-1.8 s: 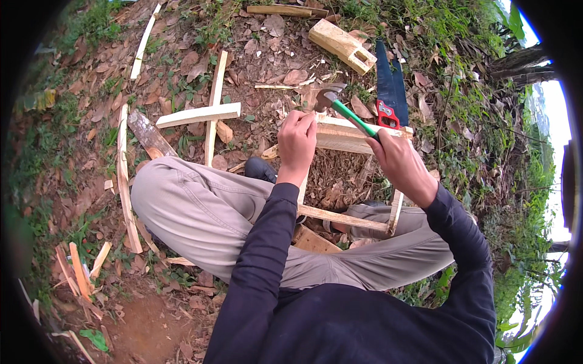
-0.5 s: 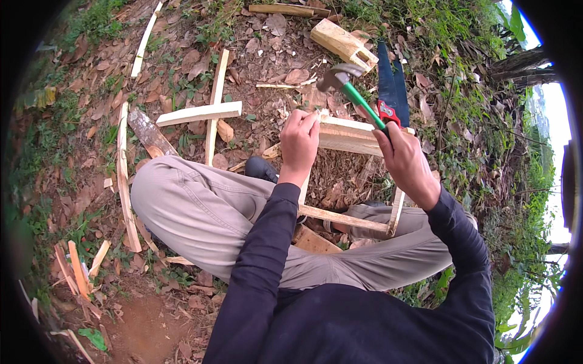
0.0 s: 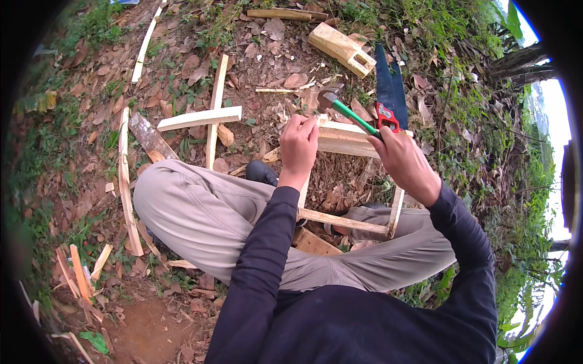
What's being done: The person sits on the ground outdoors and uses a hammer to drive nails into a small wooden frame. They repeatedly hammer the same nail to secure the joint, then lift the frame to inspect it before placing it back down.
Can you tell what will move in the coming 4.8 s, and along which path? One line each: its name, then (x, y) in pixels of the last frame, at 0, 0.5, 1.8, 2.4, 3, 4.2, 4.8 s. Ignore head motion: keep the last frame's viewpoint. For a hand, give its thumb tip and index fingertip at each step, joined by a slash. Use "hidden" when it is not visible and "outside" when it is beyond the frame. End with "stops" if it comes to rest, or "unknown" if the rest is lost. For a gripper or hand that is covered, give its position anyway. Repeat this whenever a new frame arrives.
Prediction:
green-handled claw hammer: (352, 116) (348, 120) (345, 98) (339, 100) (347, 87) (311, 84) (349, 109)
left hand: (315, 122)/(315, 117) (316, 122)/(315, 116) (302, 127)/(292, 126) (307, 134)/(305, 146) (313, 136)/(313, 148) (317, 123)/(319, 140) (318, 122)/(321, 135)
right hand: (374, 136)/(388, 142) (370, 143)/(384, 146) (340, 122)/(353, 123) (341, 123)/(356, 126) (331, 114)/(347, 120) (318, 112)/(326, 104) (369, 125)/(384, 127)

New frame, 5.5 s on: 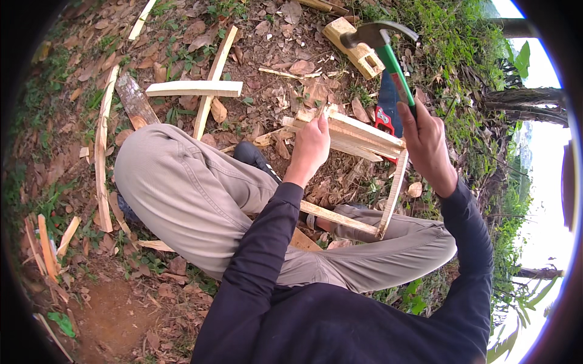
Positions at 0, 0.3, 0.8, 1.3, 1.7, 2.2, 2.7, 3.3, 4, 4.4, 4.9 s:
green-handled claw hammer: (398, 76) (374, 99) (373, 110) (373, 111) (377, 100) (372, 103) (373, 92) (383, 77) (370, 107) (367, 113) (380, 100)
left hand: (323, 114)/(321, 126) (323, 114)/(320, 127) (322, 120)/(320, 136) (324, 115)/(320, 129) (323, 116)/(320, 130) (323, 116)/(320, 132) (325, 117)/(321, 130) (326, 120)/(320, 134) (323, 124)/(316, 138) stops
right hand: (395, 112)/(406, 123) (389, 124)/(401, 129) (390, 135)/(400, 136) (391, 136)/(401, 138) (395, 130)/(406, 134) (387, 127)/(400, 135) (393, 112)/(409, 124) (392, 106)/(404, 120) (376, 129)/(383, 138) (376, 131)/(381, 140) (395, 123)/(406, 131)

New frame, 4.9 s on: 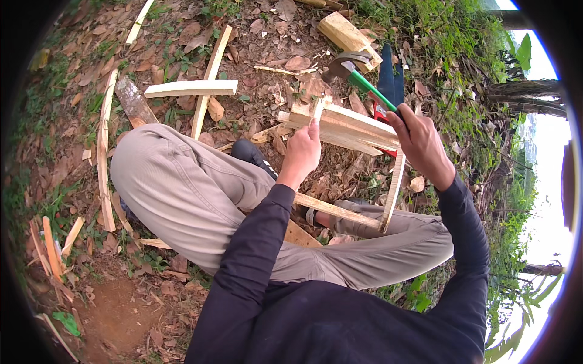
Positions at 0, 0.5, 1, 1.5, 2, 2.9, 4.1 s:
green-handled claw hammer: (373, 92) (395, 42) (370, 93) (363, 124) (361, 123) (371, 100) (363, 78)
left hand: (315, 118)/(313, 136) (315, 118)/(313, 136) (319, 122)/(316, 137) (312, 121)/(309, 137) (310, 119)/(307, 133) (305, 119)/(303, 134) (303, 118)/(301, 136)
right hand: (390, 115)/(402, 123) (394, 86)/(406, 102) (385, 117)/(396, 127) (370, 144)/(378, 147) (369, 142)/(378, 148) (377, 118)/(387, 128) (377, 99)/(389, 109)

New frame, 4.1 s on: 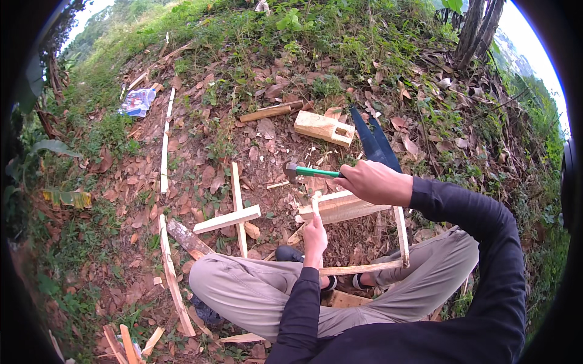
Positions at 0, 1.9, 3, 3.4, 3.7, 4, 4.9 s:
green-handled claw hammer: (323, 173) (333, 178) (343, 185) (345, 186) (341, 198) (339, 194) (347, 184)
left hand: (315, 213)/(322, 225) (319, 212)/(324, 223) (314, 213)/(323, 226) (316, 213)/(325, 225) (319, 215)/(328, 229) (322, 215)/(327, 227) (325, 225)/(331, 236)
right hand: (338, 182)/(354, 181) (348, 187)/(362, 184) (351, 197)/(353, 196) (356, 200)/(360, 198) (358, 206)/(370, 204) (354, 200)/(368, 198) (360, 197)/(369, 195)

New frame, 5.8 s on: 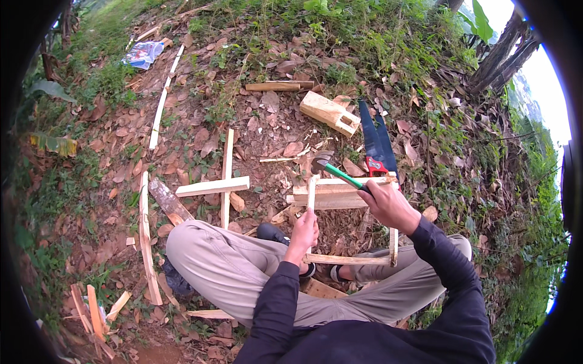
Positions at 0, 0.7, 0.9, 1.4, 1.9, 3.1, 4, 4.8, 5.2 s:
green-handled claw hammer: (344, 177) (337, 167) (338, 168) (341, 171) (341, 178) (343, 178) (343, 181) (346, 182) (341, 180)
left hand: (310, 207)/(315, 221) (316, 198)/(309, 201) (303, 195)/(306, 204) (297, 175)/(302, 187) (297, 180)/(301, 190) (296, 178)/(301, 189) (297, 178)/(297, 188) stops
right hand: (362, 193)/(370, 192) (347, 182)/(349, 174) (347, 183)/(350, 174) (350, 186)/(351, 178) (358, 188)/(369, 188) (355, 192)/(367, 192) stops

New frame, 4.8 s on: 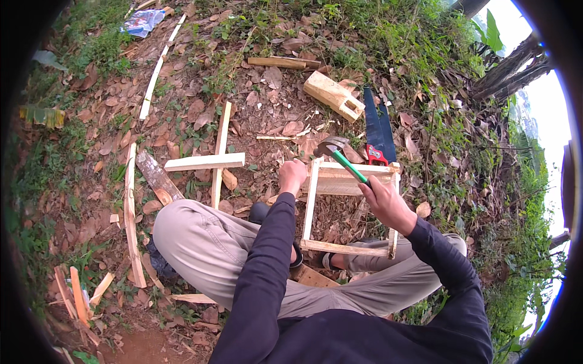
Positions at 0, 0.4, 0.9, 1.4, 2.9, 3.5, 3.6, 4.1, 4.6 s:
green-handled claw hammer: (352, 169) (347, 167) (349, 166) (394, 130) (351, 159) (350, 170) (342, 178) (347, 180) (393, 147)
right hand: (362, 185)/(370, 188) (361, 182)/(369, 184) (360, 187)/(369, 190) (382, 161)/(383, 168) (363, 178)/(367, 183) (352, 190)/(358, 195) (351, 190)/(358, 194) (353, 198)/(359, 200) (392, 164)/(400, 169)

